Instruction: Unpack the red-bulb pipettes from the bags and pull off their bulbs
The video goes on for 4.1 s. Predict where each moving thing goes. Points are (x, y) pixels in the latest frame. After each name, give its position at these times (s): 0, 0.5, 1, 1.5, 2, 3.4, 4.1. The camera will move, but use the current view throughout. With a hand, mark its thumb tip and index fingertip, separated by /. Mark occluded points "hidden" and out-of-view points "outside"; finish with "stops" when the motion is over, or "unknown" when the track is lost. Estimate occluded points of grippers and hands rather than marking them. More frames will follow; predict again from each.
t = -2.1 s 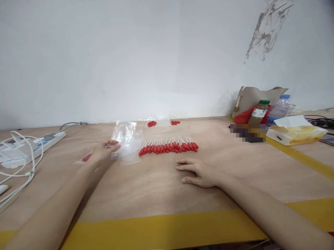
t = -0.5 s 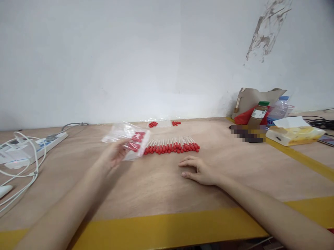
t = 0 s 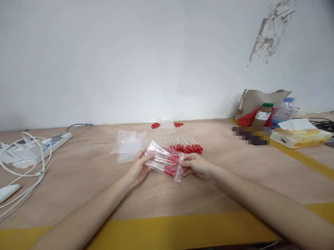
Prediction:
clear zip pipette bag: (164, 161) (164, 175) (163, 178) (163, 180) (163, 179) (165, 179) (168, 171)
small bunch of red-bulb pipettes: (167, 156) (166, 169) (169, 171) (171, 175) (170, 173) (170, 173) (171, 166)
small bunch of red-bulb pipettes: (164, 167) (167, 180) (166, 180) (167, 182) (166, 180) (167, 180) (168, 175)
left hand: (157, 158)/(156, 151) (150, 179)/(153, 168) (172, 166)/(179, 165) (176, 169)/(180, 172) (172, 164)/(174, 170) (173, 165)/(177, 165) (167, 179)/(170, 162)

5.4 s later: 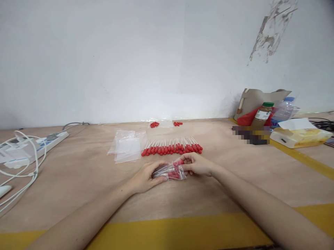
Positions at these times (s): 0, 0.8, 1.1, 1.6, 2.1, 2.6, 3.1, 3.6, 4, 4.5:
small bunch of red-bulb pipettes: (174, 166) (202, 131) (193, 141) (192, 141) hidden hidden hidden hidden hidden hidden
right hand: (177, 170)/(178, 166) (206, 134)/(204, 132) (194, 143)/(190, 141) (191, 140)/(190, 139) (189, 141)/(190, 139) (200, 129)/(196, 125) (191, 123)/(186, 123) (191, 124)/(188, 125) (201, 132)/(200, 133) (202, 138)/(201, 143)

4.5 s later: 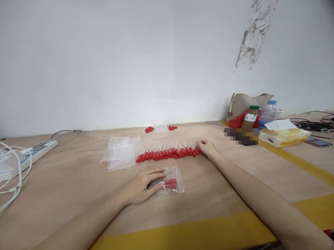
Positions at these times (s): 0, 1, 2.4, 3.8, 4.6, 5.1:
clear zip pipette bag: (167, 181) (168, 179) (168, 177) (122, 146) (115, 148) (116, 151)
small bunch of red-bulb pipettes: (165, 184) (166, 181) (197, 154) (196, 149) hidden hidden
left hand: (161, 186)/(168, 175) (161, 185)/(167, 172) (161, 187)/(166, 171) (116, 148)/(111, 146) (126, 156)/(127, 150) (161, 162)/(161, 149)
right hand: (197, 142)/(196, 147) (188, 163)/(187, 163) (204, 148)/(200, 146) (197, 148)/(193, 147) (195, 149)/(190, 149) (189, 162)/(189, 141)

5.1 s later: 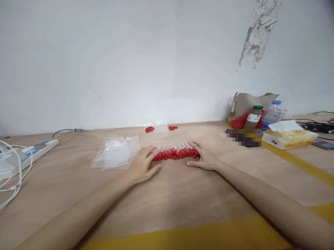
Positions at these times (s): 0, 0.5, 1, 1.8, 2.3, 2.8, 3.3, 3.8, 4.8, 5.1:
row of red-bulb pipettes: (170, 152) (163, 151) (162, 150) (164, 151) stops
red rubber bulb: hidden hidden hidden hidden (147, 157) (151, 163) (152, 171) (154, 174) (139, 162) (144, 166)
clear pipette tube: hidden hidden hidden hidden hidden (164, 156) (162, 170) (163, 173) (173, 159) (171, 162)
left hand: (159, 163)/(160, 149) (180, 155)/(182, 146) (176, 153)/(180, 145) (148, 159)/(150, 148) (154, 157)/(156, 154) (148, 167)/(151, 162) (154, 175)/(158, 164) (154, 175)/(153, 179) (137, 166)/(141, 159) (145, 170)/(144, 168)
right hand: (189, 163)/(189, 142) (183, 157)/(181, 144) (183, 154)/(180, 145) (172, 160)/(169, 158) (172, 169)/(170, 171) (171, 168)/(169, 150) (165, 170)/(162, 169) (165, 173)/(165, 174) (177, 161)/(176, 163) (172, 165)/(172, 167)

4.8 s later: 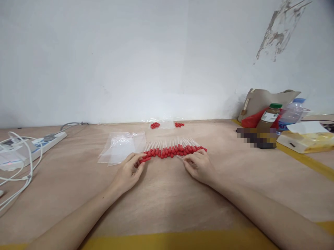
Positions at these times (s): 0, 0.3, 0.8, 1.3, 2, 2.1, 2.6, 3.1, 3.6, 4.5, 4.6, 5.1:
clear pipette tube: (181, 158) (178, 161) (177, 168) stops
red rubber bulb: hidden hidden hidden (145, 153) (162, 162) (164, 165) (165, 169) (165, 172) (166, 174) (139, 157) (141, 161) (145, 165)
clear pipette tube: hidden hidden hidden (151, 145) (173, 160) (174, 163) (173, 168) (173, 172) (173, 175) (182, 158) (181, 158) (178, 164)
left hand: (144, 163)/(147, 156) (152, 168)/(150, 165) (147, 160)/(145, 159) (151, 156)/(148, 152) (156, 165)/(157, 164) (159, 168)/(161, 166) (160, 170)/(162, 170) (164, 172)/(164, 172) (162, 175)/(163, 177) (140, 161)/(139, 158) (142, 165)/(140, 162) (143, 160)/(140, 161)
right hand: (186, 160)/(184, 162) (180, 164)/(179, 166) (173, 177)/(175, 165) (186, 160)/(187, 163) (181, 167)/(179, 152) (179, 169)/(175, 159) (176, 170)/(174, 168) (176, 172)/(174, 171) (177, 174)/(176, 175) (186, 160)/(185, 162) (185, 161)/(183, 162) (175, 172)/(178, 164)

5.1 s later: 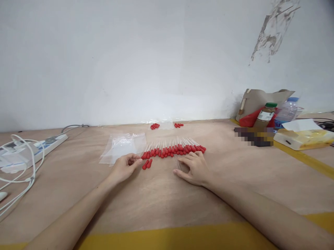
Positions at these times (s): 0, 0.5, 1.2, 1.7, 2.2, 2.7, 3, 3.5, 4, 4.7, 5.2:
red rubber bulb: (144, 157) (146, 155) (165, 166) (166, 169) (152, 162) (142, 162) stops
clear pipette tube: (149, 147) (149, 146) (174, 164) (172, 169) (179, 156) (181, 159) (180, 162) (183, 169) stops
red rubber bulb: hidden hidden hidden hidden hidden (144, 156) (144, 156) (144, 155) (154, 159) (162, 169) (164, 174)
clear pipette tube: hidden hidden hidden hidden hidden (147, 147) (147, 147) (147, 147) (168, 156) (171, 169) (172, 172)
left hand: (144, 160)/(141, 161) (147, 154)/(142, 156) (162, 169)/(161, 168) (168, 171)/(169, 168) (150, 162)/(153, 160) (144, 162)/(137, 161) (143, 158)/(138, 161) (146, 153)/(141, 158) (154, 160)/(151, 161) (164, 171)/(166, 166) (162, 174)/(162, 175)
right hand: (175, 170)/(178, 162) (181, 159)/(181, 163) (178, 168)/(173, 158) (176, 170)/(174, 170) (187, 159)/(183, 158) (187, 161)/(185, 162) (179, 166)/(180, 163) (177, 174)/(177, 161) (182, 164)/(184, 145) (176, 169)/(174, 168) (177, 173)/(177, 174)

